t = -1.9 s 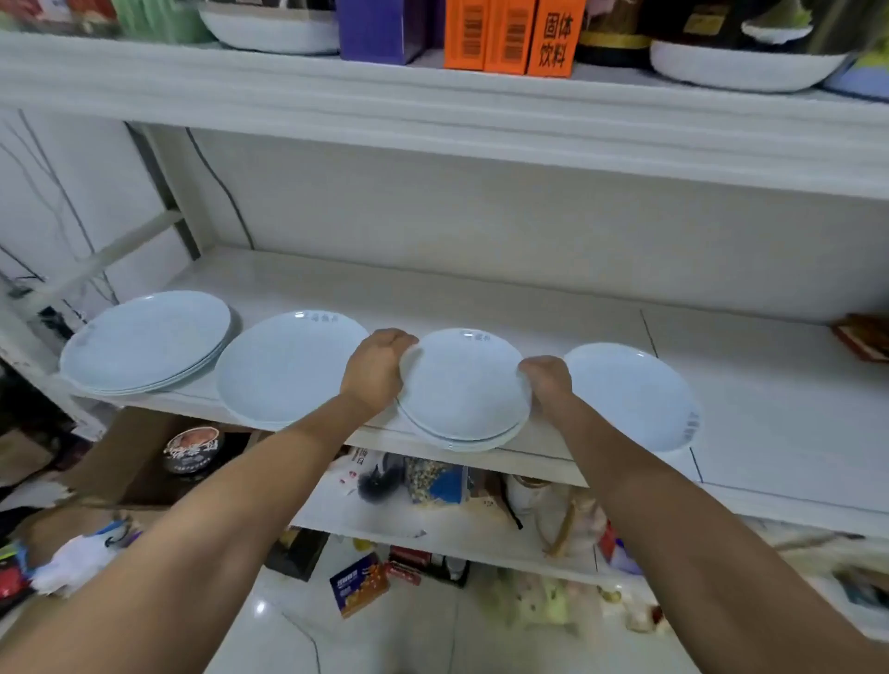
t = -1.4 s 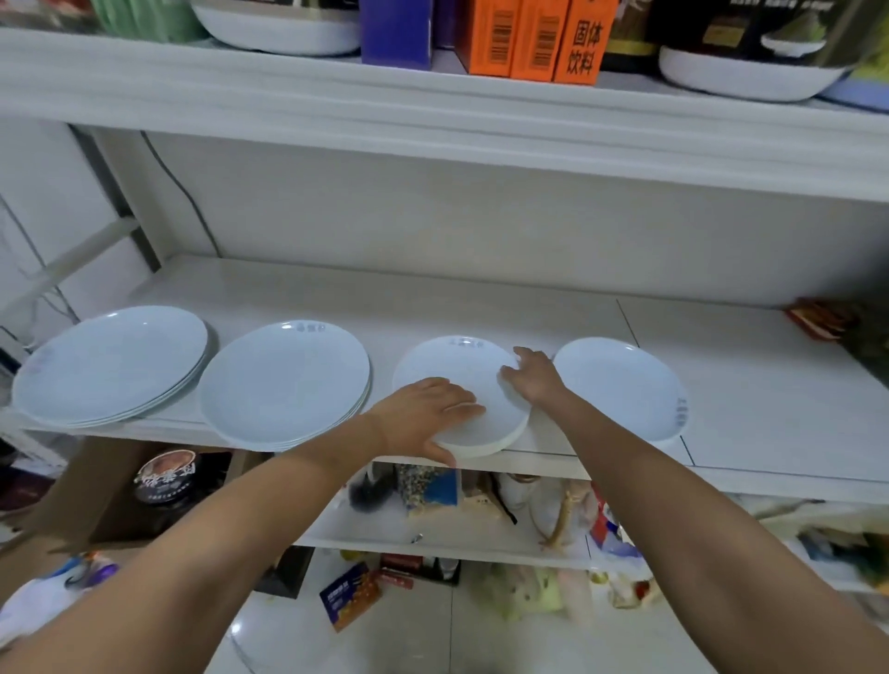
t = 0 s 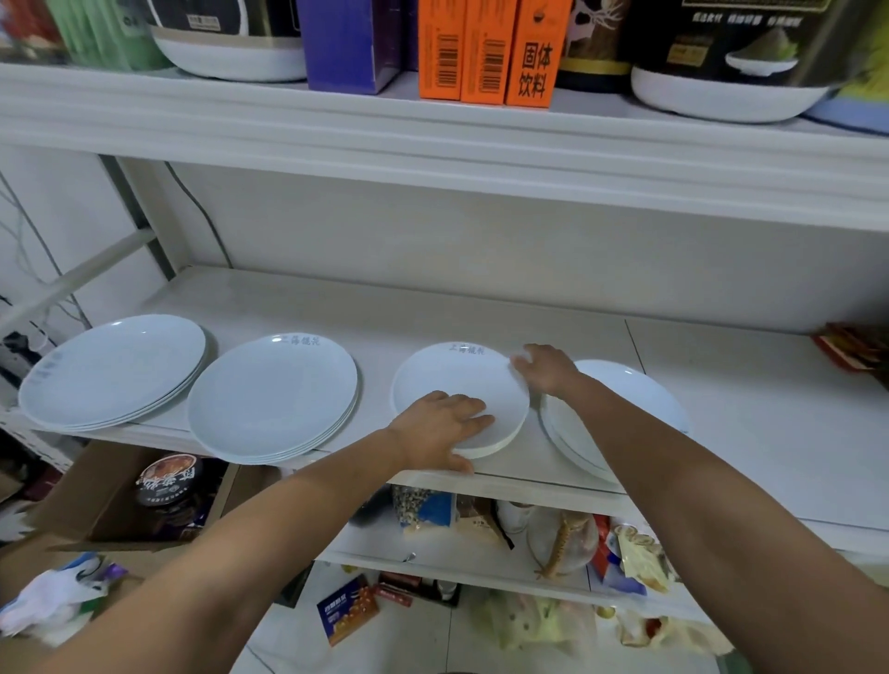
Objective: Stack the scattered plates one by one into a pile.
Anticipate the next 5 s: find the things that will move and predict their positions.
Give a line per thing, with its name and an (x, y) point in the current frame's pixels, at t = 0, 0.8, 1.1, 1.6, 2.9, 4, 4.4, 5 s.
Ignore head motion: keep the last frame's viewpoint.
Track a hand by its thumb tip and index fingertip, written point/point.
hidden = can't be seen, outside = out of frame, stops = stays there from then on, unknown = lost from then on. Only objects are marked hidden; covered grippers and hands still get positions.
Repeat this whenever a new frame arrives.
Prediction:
stack of large pale blue plates: (272, 397) (272, 397) (272, 397) (272, 397) (272, 397) (272, 397) (275, 396) (295, 378)
stack of small pale blue plates: (617, 417) (607, 420) (603, 420) (601, 420) (597, 418) (612, 400) stops
left hand: (477, 462)/(497, 409) (638, 493)/(647, 443) (638, 489)/(644, 442) (630, 488)/(641, 446) (608, 475)/(601, 427) (387, 453)/(370, 387) (223, 459)/(232, 389) (235, 435)/(256, 402)
right hand: (513, 355)/(527, 350) (628, 382)/(642, 371) (609, 375)/(621, 359) (612, 378)/(620, 363) (669, 435)/(670, 433) (444, 383)/(448, 350) (309, 364)/(335, 345) (310, 343)/(348, 331)

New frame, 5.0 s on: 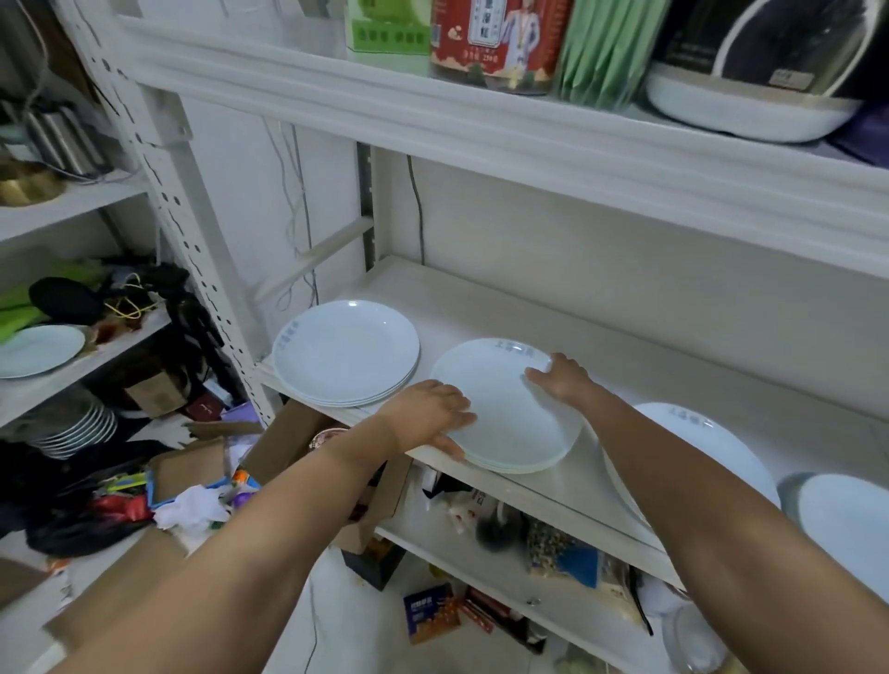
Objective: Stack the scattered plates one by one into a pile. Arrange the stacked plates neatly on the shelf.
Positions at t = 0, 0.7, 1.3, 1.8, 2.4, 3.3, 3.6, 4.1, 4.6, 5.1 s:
stack of large pale blue plates: (346, 352) (346, 352) (346, 352) (356, 353) (365, 351) (369, 345) (369, 346) (358, 345) (358, 342) (354, 336)
left hand: (464, 455)/(467, 418) (475, 453)/(480, 410) (442, 447)/(462, 389) (302, 387)/(318, 359) (313, 384)/(336, 352) (303, 317)/(302, 324) (305, 339)/(312, 343) (300, 371)/(310, 337) (295, 349)/(302, 354) (300, 356)/(315, 325)
right hand: (522, 369)/(552, 362) (520, 358)/(550, 352) (515, 348)/(542, 341) (388, 323)/(418, 310) (380, 353)/(408, 329) (388, 346)/(430, 337) (362, 372)/(424, 371) (392, 384)/(436, 356) (328, 392)/(420, 356) (337, 388)/(427, 352)

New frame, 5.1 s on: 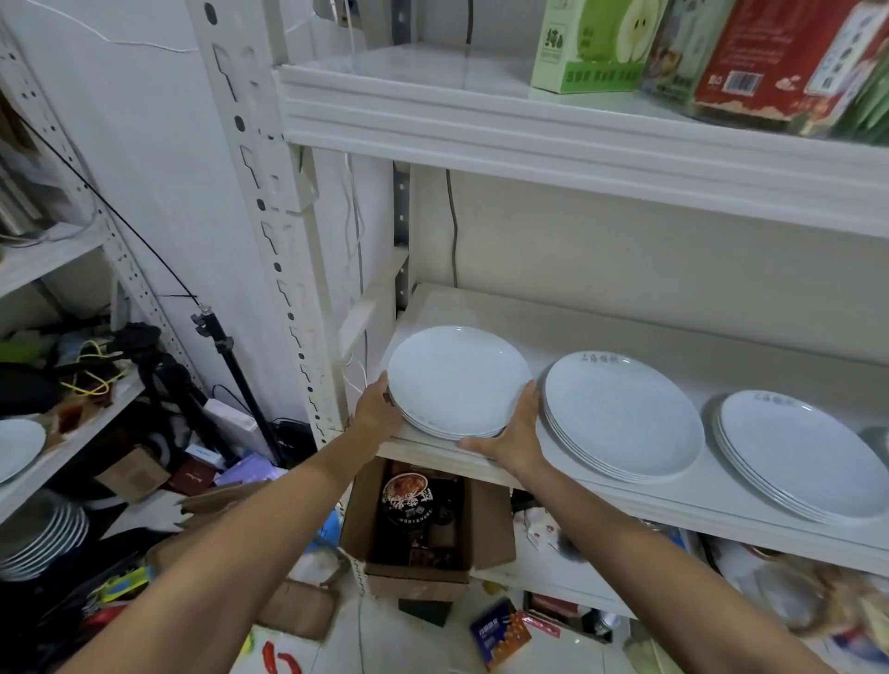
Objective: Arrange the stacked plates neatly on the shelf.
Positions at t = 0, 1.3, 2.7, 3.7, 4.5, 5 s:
stack of large pale blue plates: (458, 381) (460, 350) (465, 304) stops
stack of large pale blue plates: (622, 416) (622, 416) (622, 416) (634, 420) (625, 388) (603, 346)
left hand: (399, 413)/(398, 375) (449, 399)/(409, 347) (452, 342)/(408, 303) (622, 478)/(571, 419) (592, 435)/(559, 391) (568, 379)/(537, 351)
right hand: (456, 440)/(532, 383) (467, 404)/(514, 362) (482, 340)/(517, 321) (648, 451)/(721, 418) (634, 448)/(668, 405) (605, 396)/(644, 359)

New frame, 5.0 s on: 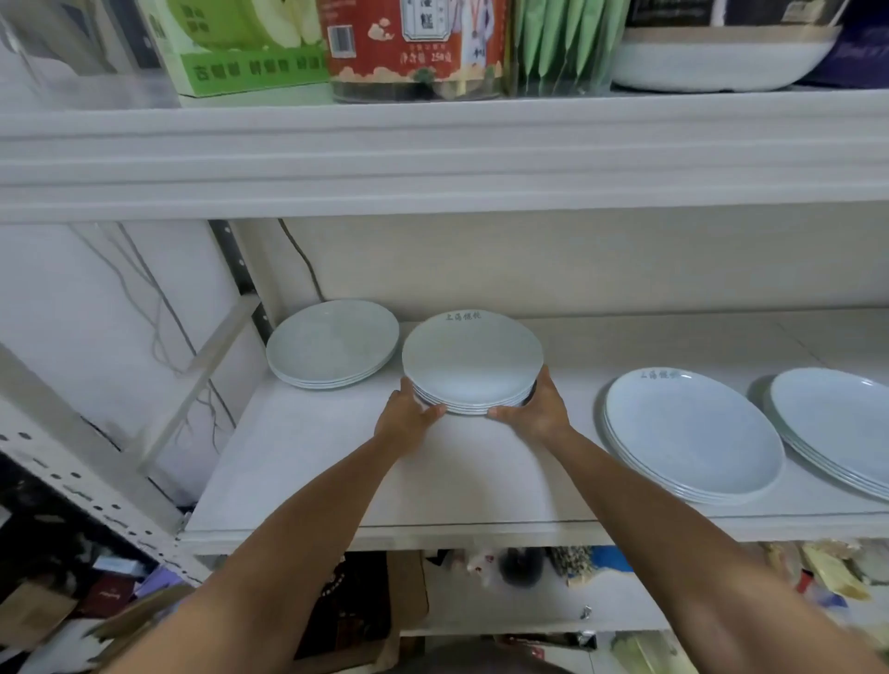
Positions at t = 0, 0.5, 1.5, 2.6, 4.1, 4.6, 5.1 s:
stack of large pale blue plates: (472, 360) (466, 345) stops
stack of small pale blue plates: (692, 435) (692, 435) (692, 435) (682, 430) (593, 338) (591, 330) (594, 330)
left hand: (446, 405)/(414, 379) (439, 384)/(414, 357) (448, 394)/(411, 367) (730, 511)/(638, 440) (591, 375)/(562, 387) (570, 377)/(568, 387) (606, 393)/(567, 374)
right hand: (486, 414)/(523, 362) (476, 393)/(515, 348) (474, 394)/(512, 357) (748, 540)/(753, 503) (627, 377)/(648, 335) (639, 373)/(642, 332) (642, 389)/(672, 345)

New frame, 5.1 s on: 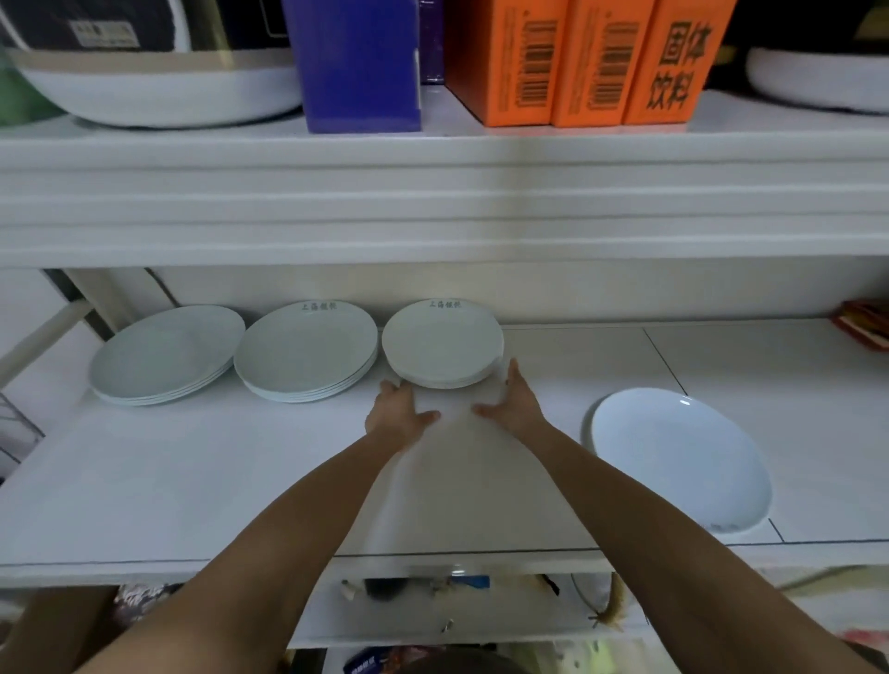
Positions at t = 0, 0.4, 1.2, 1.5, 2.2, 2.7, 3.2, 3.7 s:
stack of small pale blue plates: (681, 459) (681, 459) (666, 457) (665, 455) (590, 404) (562, 379) (563, 362) (559, 345)
left hand: (439, 412)/(409, 389) (519, 492)/(464, 419) (685, 542)/(595, 449) (687, 541)/(624, 452) (592, 471)/(542, 407) (555, 433)/(514, 384) (549, 404)/(511, 364) (540, 379)/(516, 386)
right hand: (470, 409)/(515, 360) (523, 501)/(537, 439) (743, 545)/(778, 525) (737, 550)/(736, 464) (639, 473)/(645, 404) (610, 431)/(618, 377) (597, 414)/(614, 368) (586, 390)/(611, 354)

